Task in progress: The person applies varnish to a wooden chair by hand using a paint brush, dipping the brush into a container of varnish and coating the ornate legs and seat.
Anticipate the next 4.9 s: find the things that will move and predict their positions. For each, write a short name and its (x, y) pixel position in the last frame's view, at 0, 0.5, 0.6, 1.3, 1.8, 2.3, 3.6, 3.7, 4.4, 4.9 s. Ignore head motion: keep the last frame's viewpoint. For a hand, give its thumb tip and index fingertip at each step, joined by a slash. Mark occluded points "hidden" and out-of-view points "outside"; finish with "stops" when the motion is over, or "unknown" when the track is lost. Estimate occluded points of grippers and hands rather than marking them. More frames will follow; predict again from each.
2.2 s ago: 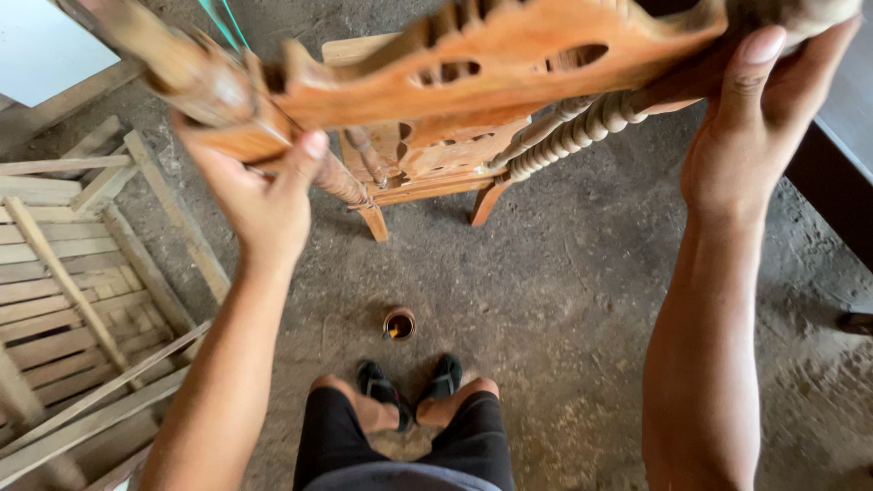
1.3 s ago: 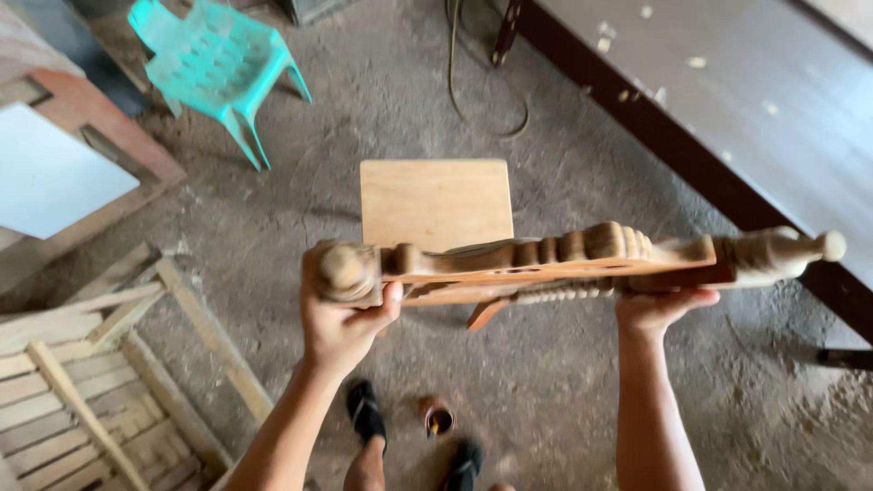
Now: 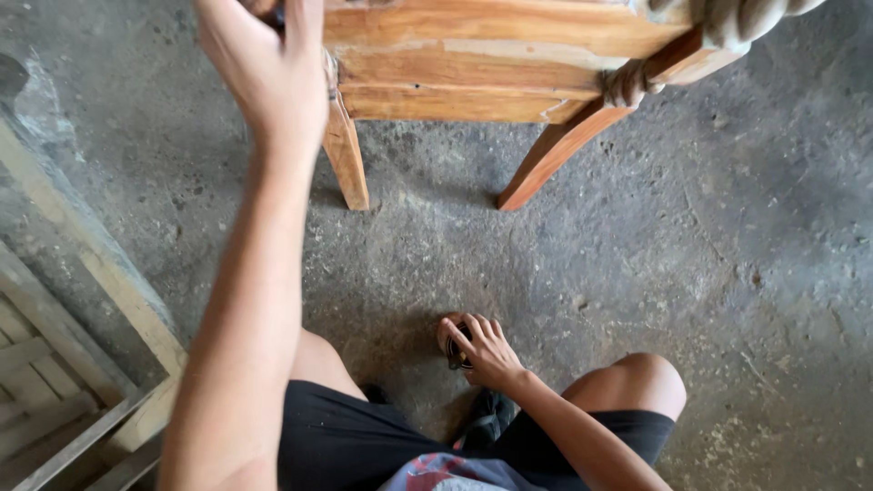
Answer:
small can of varnish: (457, 337) (426, 259) (425, 264) (404, 281) (405, 279) (409, 283) (426, 294) (427, 290) (420, 278) (420, 269)
orange-handled paint brush: (454, 355) (434, 262) (434, 266) (424, 274) (469, 254) (486, 275) (488, 281) (490, 283) (478, 285) (487, 274)
left hand: outside (400, 259)/(379, 222) (414, 278)/(390, 236) (441, 288)/(401, 227) (441, 289)/(395, 228) (450, 295)/(411, 235) (452, 306)/(431, 245) (450, 305)/(430, 244) (446, 292)/(414, 234) (444, 285)/(406, 223)
right hand: (470, 376)/(447, 321) (430, 282)/(442, 220) (425, 279)/(443, 220) (418, 292)/(413, 260) (477, 242)/(491, 232) (523, 281)/(522, 265) (502, 265)/(511, 267) (504, 267)/(512, 267) (486, 297)/(491, 281) (495, 273)/(501, 262)

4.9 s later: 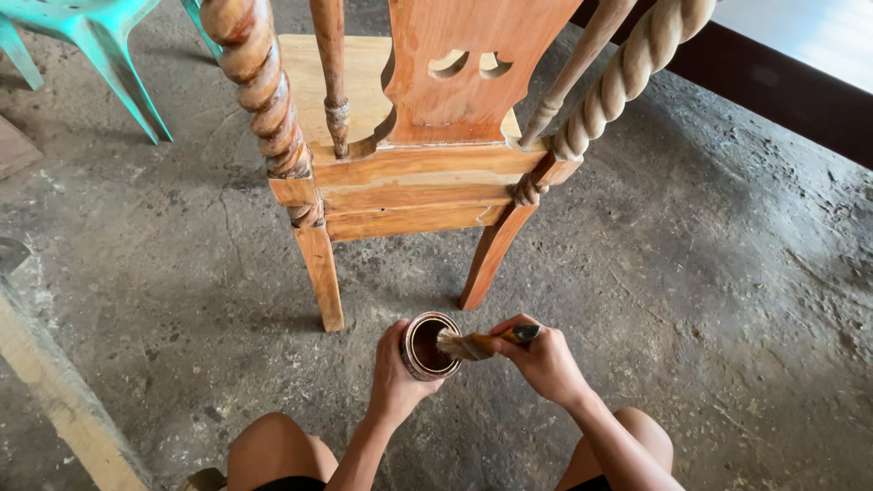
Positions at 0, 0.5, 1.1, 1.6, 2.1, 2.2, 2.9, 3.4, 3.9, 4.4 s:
small can of varnish: (431, 345) (434, 345) (446, 359) (441, 355) (440, 368) (440, 371) (443, 378) (446, 378) (462, 358) (515, 310)
orange-handled paint brush: (488, 344) (503, 339) (508, 353) (501, 348) (458, 366) (456, 365) (454, 370) (457, 366) (492, 336) (637, 251)
left hand: (446, 376)/(401, 320) (456, 383)/(404, 318) (459, 394)/(421, 329) (458, 388)/(412, 324) (458, 396)/(410, 339) (460, 397)/(411, 341) (462, 404)/(415, 349) (462, 402)/(419, 347) (474, 387)/(434, 323) (532, 367)/(467, 246)
right hand: (495, 344)/(497, 334) (517, 333)/(519, 322) (519, 350)/(518, 343) (515, 357)/(515, 340) (466, 379)/(459, 361) (460, 379)/(453, 363) (454, 380)/(448, 364) (457, 377)/(453, 363) (502, 339)/(501, 326) (645, 257)/(642, 243)

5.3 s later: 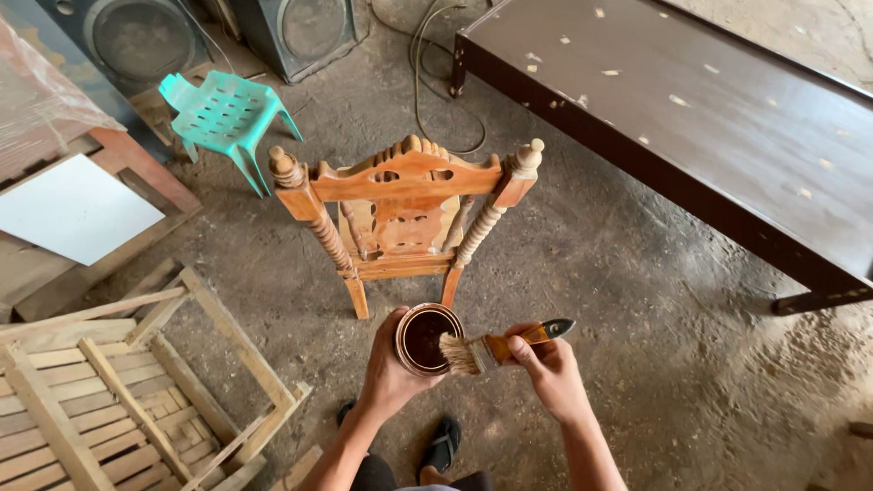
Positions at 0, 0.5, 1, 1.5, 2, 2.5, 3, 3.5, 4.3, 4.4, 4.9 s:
small can of varnish: (428, 340) (373, 321) (365, 320) (408, 301) (391, 306) (345, 317) (323, 321) stops
orange-handled paint brush: (505, 346) (458, 339) (442, 344) (497, 326) (506, 296) (462, 259) (459, 254) (456, 266) (453, 259) (451, 267) (456, 262)
left hand: (450, 370)/(420, 313) (392, 355)/(378, 295) (382, 349)/(363, 291) (429, 325)/(413, 276) (407, 336)/(383, 272) (354, 348)/(341, 284) (331, 355)/(314, 286) (329, 361)/(312, 290) (336, 360)/(317, 295) stops
right hand: (513, 342)/(510, 336) (467, 337)/(473, 327) (458, 347)/(465, 337) (511, 328)/(510, 320) (508, 305)/(516, 296) (450, 274)/(451, 257) (447, 265)/(450, 259) (442, 280)/(445, 269) (436, 270)/(440, 258) stops

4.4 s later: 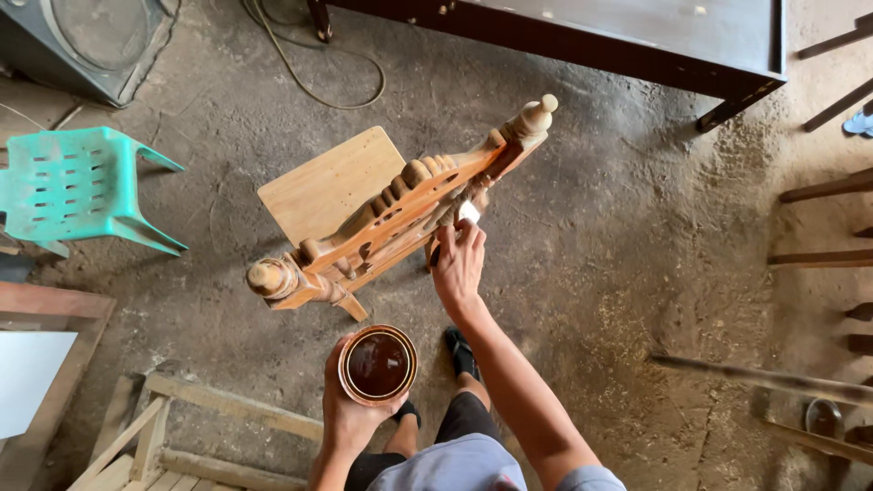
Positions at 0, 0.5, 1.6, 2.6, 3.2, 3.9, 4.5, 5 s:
small can of varnish: (377, 366) (370, 363) (401, 292) (416, 297) (405, 287) (405, 300) (419, 298) (431, 295)
orange-handled paint brush: (454, 229) (459, 222) (443, 222) (433, 226) (421, 231) (429, 239) (458, 238) (468, 229)
left hand: (405, 390)/(344, 340) (400, 385)/(339, 337) (427, 308)/(379, 269) (439, 312)/(392, 276) (431, 303)/(386, 269) (428, 312)/(384, 278) (441, 317)/(396, 276) (453, 316)/(407, 271)
right hand: (441, 242)/(444, 230) (447, 241)/(447, 231) (437, 236)/(442, 225) (427, 252)/(427, 232) (419, 251)/(417, 234) (423, 253)/(423, 239) (475, 237)/(470, 238) (478, 231)/(472, 231)

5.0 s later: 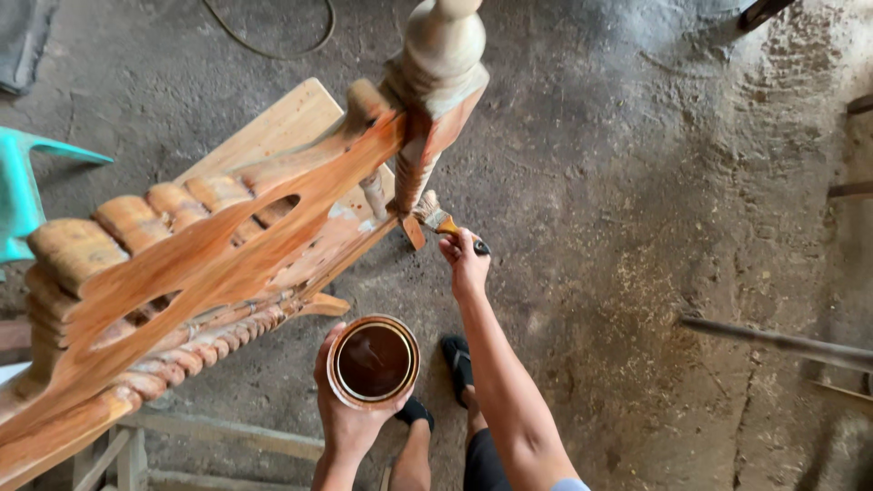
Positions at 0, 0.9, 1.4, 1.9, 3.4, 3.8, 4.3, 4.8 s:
small can of varnish: (372, 363) (404, 353) (418, 365) (429, 366) (431, 373) (426, 377) (436, 375) (415, 385)
orange-handled paint brush: (450, 228) (426, 224) (466, 202) (460, 193) (460, 198) (487, 180) (525, 192) (519, 156)
left hand: (409, 384)/(332, 336) (457, 371)/(378, 327) (474, 383)/(399, 344) (489, 384)/(404, 347) (496, 389)/(408, 354) (491, 389)/(400, 359) (499, 385)/(396, 353) (490, 393)/(375, 370)
right hand: (463, 230)/(456, 229) (453, 217)/(443, 222) (482, 196)/(469, 202) (481, 199)/(469, 203) (500, 184)/(486, 193) (511, 179)/(494, 188) (547, 201)/(528, 185) (528, 193)/(523, 165)

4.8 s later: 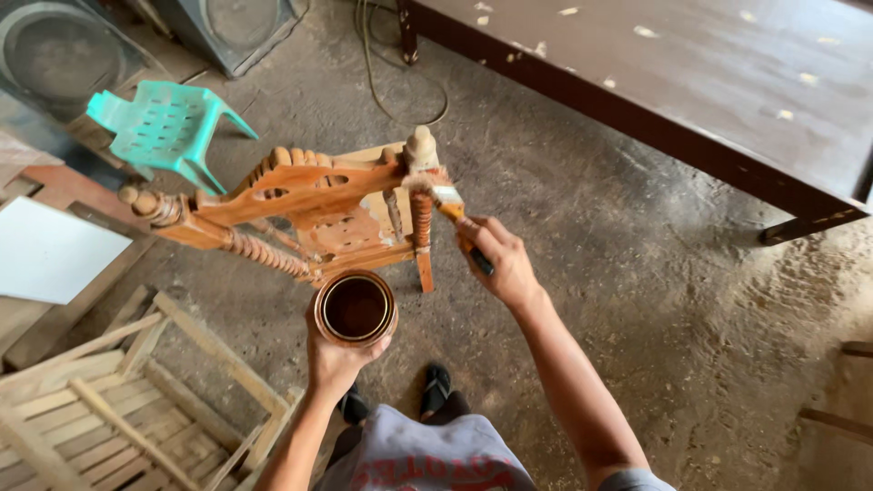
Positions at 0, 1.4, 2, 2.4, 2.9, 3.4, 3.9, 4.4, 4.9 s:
small can of varnish: (355, 308) (297, 317) (302, 317) (293, 320) (288, 317) (315, 303) (319, 281) (317, 264) (374, 254)
orange-handled paint brush: (460, 222) (416, 222) (429, 246) (444, 244) (452, 207) (442, 212) (439, 221) (439, 197) (483, 61)
left hand: (390, 335)/(340, 290) (328, 347)/(293, 295) (334, 349)/(292, 297) (326, 349)/(292, 304) (319, 347)/(289, 300) (347, 334)/(306, 282) (352, 320)/(333, 267) (348, 295)/(309, 233) (409, 279)/(352, 228)
right hand: (459, 243)/(459, 226) (417, 243)/(421, 230) (426, 265)/(430, 249) (448, 252)/(454, 242) (452, 232)/(453, 214) (463, 206)/(458, 214) (442, 222)/(447, 215) (447, 219)/(448, 197) (495, 66)/(488, 53)

